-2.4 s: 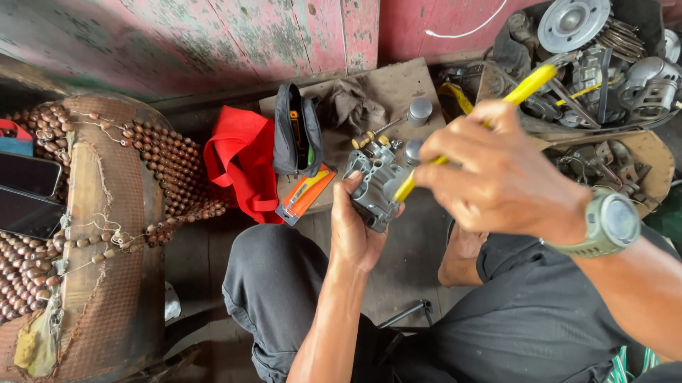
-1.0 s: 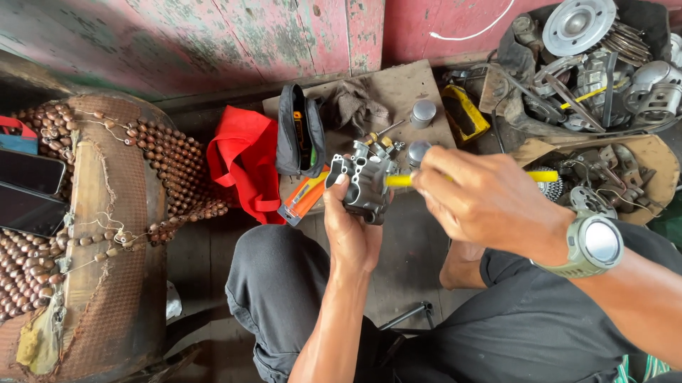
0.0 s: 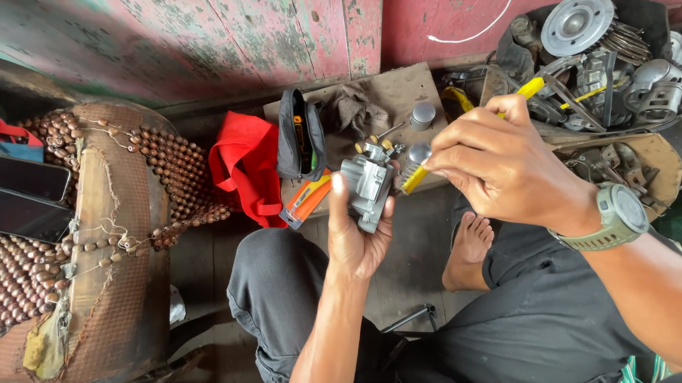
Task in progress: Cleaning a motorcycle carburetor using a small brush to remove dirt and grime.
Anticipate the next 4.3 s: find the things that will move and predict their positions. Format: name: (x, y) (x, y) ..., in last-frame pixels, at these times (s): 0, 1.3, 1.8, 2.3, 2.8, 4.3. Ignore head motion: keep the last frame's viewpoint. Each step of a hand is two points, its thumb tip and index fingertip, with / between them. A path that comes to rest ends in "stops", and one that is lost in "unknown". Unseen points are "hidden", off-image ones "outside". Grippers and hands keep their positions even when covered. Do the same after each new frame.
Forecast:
small yellow-handled brush: (472, 134) (441, 159) (476, 137) (457, 157) (491, 128) (457, 157)
left hand: (338, 176)/(374, 158) (358, 174)/(379, 172) stops
right hand: (429, 167)/(434, 170) (414, 189)/(403, 198) (422, 152)/(432, 168) (407, 184)/(413, 191) (444, 140)/(450, 158) (407, 173)/(424, 187)

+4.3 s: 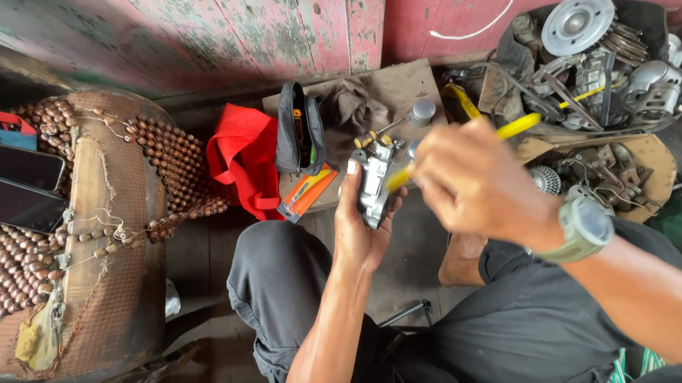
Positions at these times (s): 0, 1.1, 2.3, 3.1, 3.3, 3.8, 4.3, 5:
small yellow-handled brush: (461, 151) (478, 138) (480, 129) (458, 157) (490, 127) (448, 163) (494, 122) (475, 137)
left hand: (355, 168)/(381, 163) (348, 166)/(377, 165) (351, 167)/(380, 164) (353, 165)/(377, 165) (351, 166)/(382, 162) (351, 164)/(376, 161) (347, 167)/(387, 163) (348, 168)/(402, 173)
right hand: (411, 166)/(427, 181) (425, 153)/(436, 172) (439, 144)/(445, 157) (413, 174)/(424, 184) (444, 138)/(449, 151) (407, 183)/(416, 191) (449, 134)/(450, 148) (430, 152)/(437, 163)

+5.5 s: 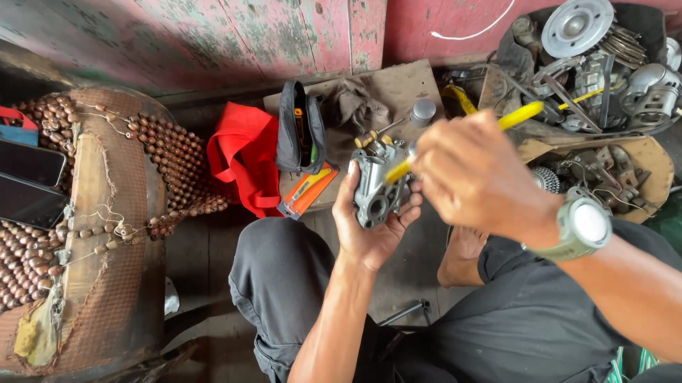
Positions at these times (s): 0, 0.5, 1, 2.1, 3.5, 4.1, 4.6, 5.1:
grey metal carburetor body: (379, 185) (381, 184) (378, 184) (376, 179) (359, 162) (361, 156) (358, 150) (356, 153)
small yellow-handled brush: (464, 141) (474, 138) (467, 139) (463, 142) (447, 115) (454, 122) (445, 144) (431, 161)
left hand: (354, 165)/(410, 169) (354, 163)/(410, 169) (356, 169)/(398, 170) (349, 162)/(390, 166) (354, 123)/(361, 126) (350, 120)/(367, 119) (354, 115)/(364, 103) (347, 110)/(360, 108)
right hand: (420, 160)/(426, 174) (426, 155)/(436, 170) (424, 157)/(434, 171) (419, 162)/(427, 170) (401, 138)/(402, 140) (412, 136)/(414, 139) (412, 140)/(413, 147) (405, 150)/(408, 158)

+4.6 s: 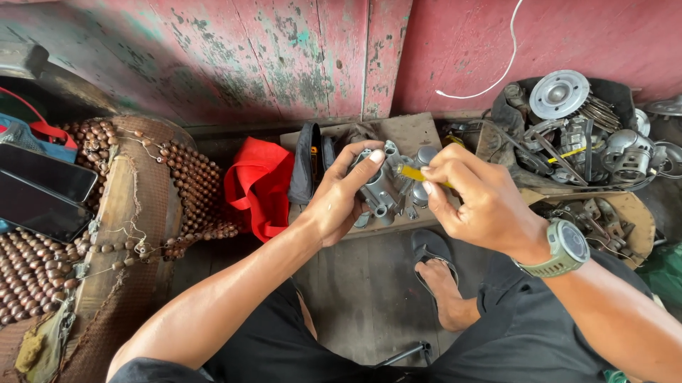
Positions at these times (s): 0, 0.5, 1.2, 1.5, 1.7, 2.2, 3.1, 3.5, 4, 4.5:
small yellow-handled brush: (458, 184) (446, 197) (439, 207) (441, 207) (441, 208) (441, 211) (443, 214) (445, 211) (444, 207) (435, 210)
left hand: (381, 154)/(386, 145) (374, 150)/(382, 149) (367, 149)/(377, 143) (361, 150)/(366, 140) (374, 158)/(377, 145) (371, 161)/(369, 138) (379, 169)/(368, 139) (364, 149)/(371, 143) (370, 152)/(376, 148) (369, 151)/(374, 145)
right hand: (430, 179)/(430, 185) (423, 187)/(426, 194) (418, 193)/(427, 206) (417, 193)/(430, 205) (418, 191)/(426, 200) (418, 191)/(424, 192) (423, 192)/(427, 193) (420, 190)/(424, 193) (417, 191)/(422, 195) (415, 192)/(420, 197)

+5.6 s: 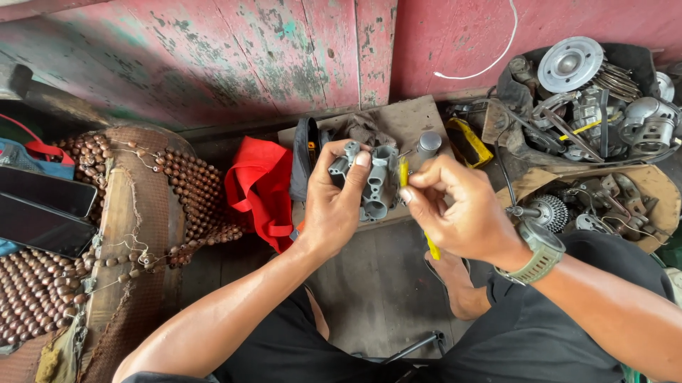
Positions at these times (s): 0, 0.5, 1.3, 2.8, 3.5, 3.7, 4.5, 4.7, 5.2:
small yellow-handled brush: (419, 210) (418, 205) (414, 203) (417, 216) (418, 217) (415, 223) (418, 215) (417, 213) (410, 220)
right hand: (408, 193)/(412, 188) (415, 191)/(417, 184) (406, 188)/(410, 178) (410, 202)/(414, 192) (407, 209)/(413, 200) (406, 211)/(411, 203) (413, 203)/(418, 192) (414, 199)/(418, 190) (405, 212)/(411, 204)

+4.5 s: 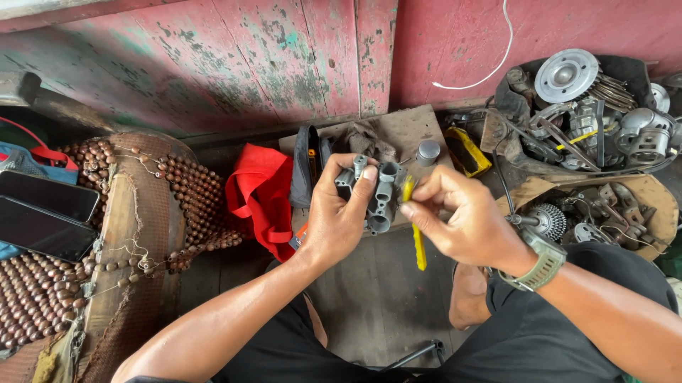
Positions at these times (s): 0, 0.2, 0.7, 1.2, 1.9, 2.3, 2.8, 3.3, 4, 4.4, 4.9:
right hand: (411, 211)/(416, 200) (411, 207)/(416, 198) (403, 220)/(409, 211) (400, 223)/(407, 214) (404, 212)/(412, 205) (407, 211)/(414, 206) (410, 207)/(416, 204) (401, 216)/(407, 210) (412, 202)/(417, 199) (405, 216)/(410, 209) (412, 207)/(418, 202)

